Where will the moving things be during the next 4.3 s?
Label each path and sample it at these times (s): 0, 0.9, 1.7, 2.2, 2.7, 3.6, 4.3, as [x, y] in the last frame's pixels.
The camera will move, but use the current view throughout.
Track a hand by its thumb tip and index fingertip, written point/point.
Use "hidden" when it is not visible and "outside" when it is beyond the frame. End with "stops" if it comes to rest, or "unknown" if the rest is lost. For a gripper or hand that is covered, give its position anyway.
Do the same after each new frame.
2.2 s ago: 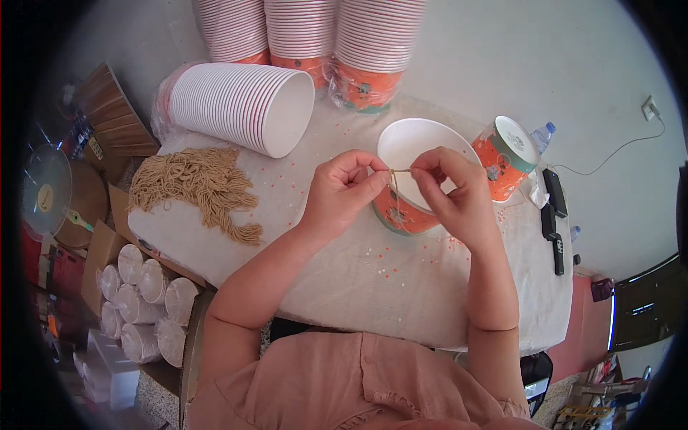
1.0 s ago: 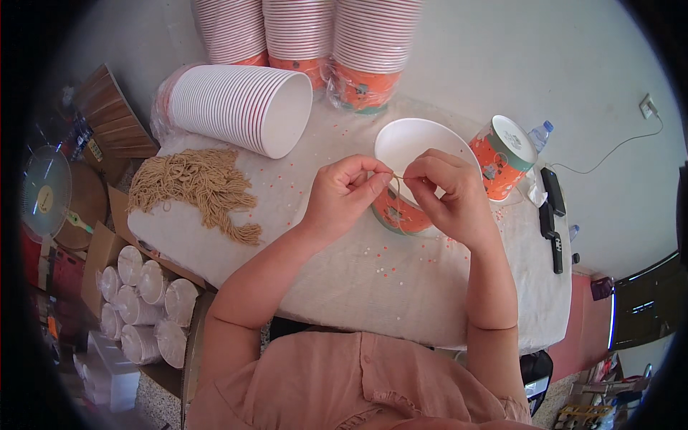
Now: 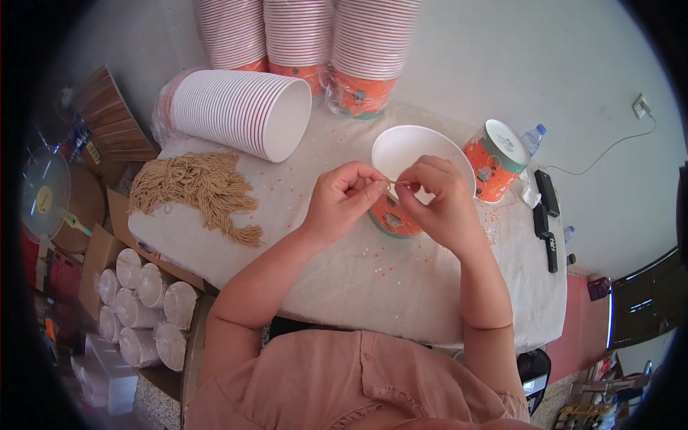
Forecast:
piece of tan twine: [392, 188] [389, 215] [379, 224] [375, 224] [372, 225] [452, 163] [459, 156]
left hand: [381, 185]/[381, 184] [383, 217]/[385, 222] [380, 186]/[385, 194] [381, 193]/[383, 195] [389, 190]/[390, 190] [372, 179]/[372, 178] [389, 173]/[379, 165]
right hand: [402, 192]/[406, 188] [394, 235]/[396, 233] [390, 267]/[392, 267] [383, 266]/[389, 268] [380, 263]/[377, 261] [464, 173]/[459, 173] [488, 158]/[482, 153]

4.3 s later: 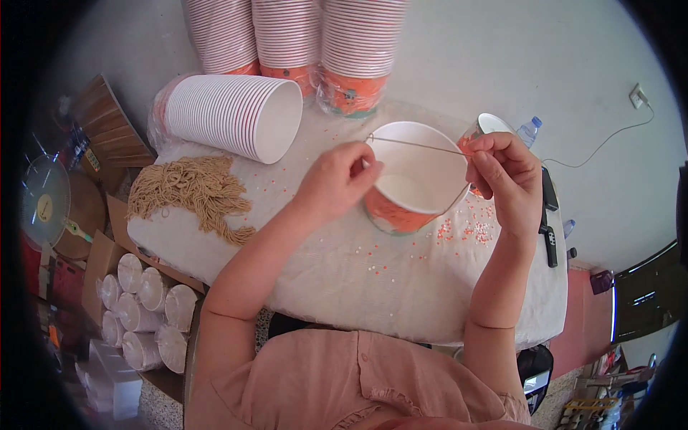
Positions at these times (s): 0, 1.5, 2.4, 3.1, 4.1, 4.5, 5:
orange paper bucket with white interior: [413, 178] [399, 167] [399, 167] [399, 167] [398, 166] [413, 138] [429, 141]
piece of tan twine: [446, 150] [365, 149] [385, 156] [381, 153] [384, 155] [403, 137] [428, 136]
left hand: [378, 170]/[368, 163] [395, 188]/[398, 198] [383, 166]/[386, 193] [385, 170]/[389, 190] [377, 191]/[378, 180] [374, 183]/[381, 172] [369, 188]/[384, 177]
right hand: [477, 151]/[470, 146] [415, 192]/[402, 155] [405, 188]/[402, 183] [401, 186]/[400, 180] [413, 170]/[414, 171] [415, 175]/[417, 176] [415, 187]/[416, 184]

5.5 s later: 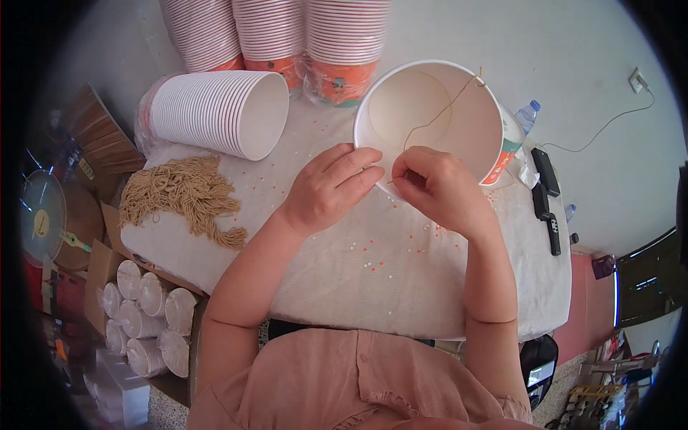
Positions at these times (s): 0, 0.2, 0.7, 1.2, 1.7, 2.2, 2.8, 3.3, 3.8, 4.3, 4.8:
orange paper bucket with white interior: [426, 129] [422, 134] [412, 148] [413, 149] [409, 151] [396, 161] stops
piece of tan twine: [425, 124] [428, 126] [417, 130] [419, 135] [414, 138] [387, 169] [397, 158] [390, 174] [385, 169] stops
left hand: [365, 184]/[377, 172] [369, 182]/[377, 170] [369, 176]/[370, 161] [375, 183]/[369, 175] [366, 163]/[364, 164] [351, 151]/[356, 148] [374, 172]/[376, 172] stops
right hand: [405, 182]/[405, 177] [399, 184]/[400, 180] [388, 189]/[394, 183] [388, 183]/[393, 175] [387, 183]/[389, 172] [396, 171]/[394, 160] [393, 166]/[397, 172] [406, 169]/[402, 160] [406, 158]/[405, 144] [396, 171]/[394, 167] [407, 164]/[409, 162]

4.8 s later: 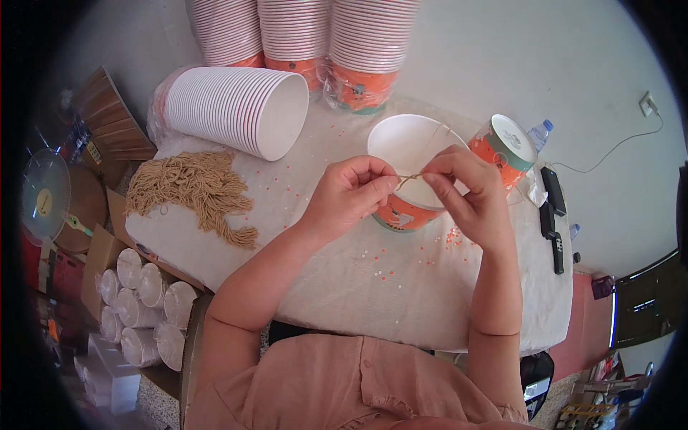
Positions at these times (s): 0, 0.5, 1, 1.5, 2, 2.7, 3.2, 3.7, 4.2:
left hand: [392, 181]/[395, 181] [393, 183]/[399, 185] [394, 191]/[393, 188] [389, 180]/[389, 176] [379, 172]/[383, 178] [386, 176]/[392, 171] [390, 178]/[392, 175] [392, 181]/[393, 178] [386, 177]/[382, 172]
right hand: [429, 177]/[431, 175] [406, 185]/[408, 179] [406, 184]/[411, 184] [407, 182]/[411, 181] [404, 187]/[405, 174] [419, 177]/[417, 174] [422, 177]/[418, 165] [412, 185]/[412, 177] [409, 197]/[408, 191]

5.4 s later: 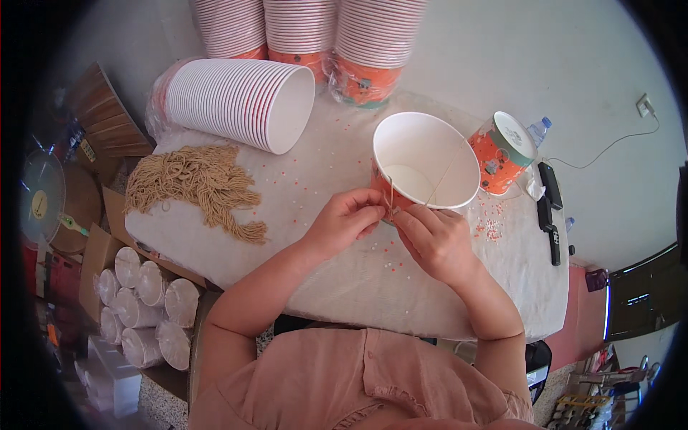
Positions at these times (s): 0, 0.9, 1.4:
orange paper bucket with white interior: [421, 170] [413, 165] [396, 158]
piece of tan twine: [414, 207] [420, 214] [430, 192]
left hand: [383, 210]/[389, 210] [369, 180]/[374, 185] [381, 196]/[388, 199]
right hand: [405, 230]/[401, 218] [422, 228]/[427, 225] [400, 220]/[401, 211]

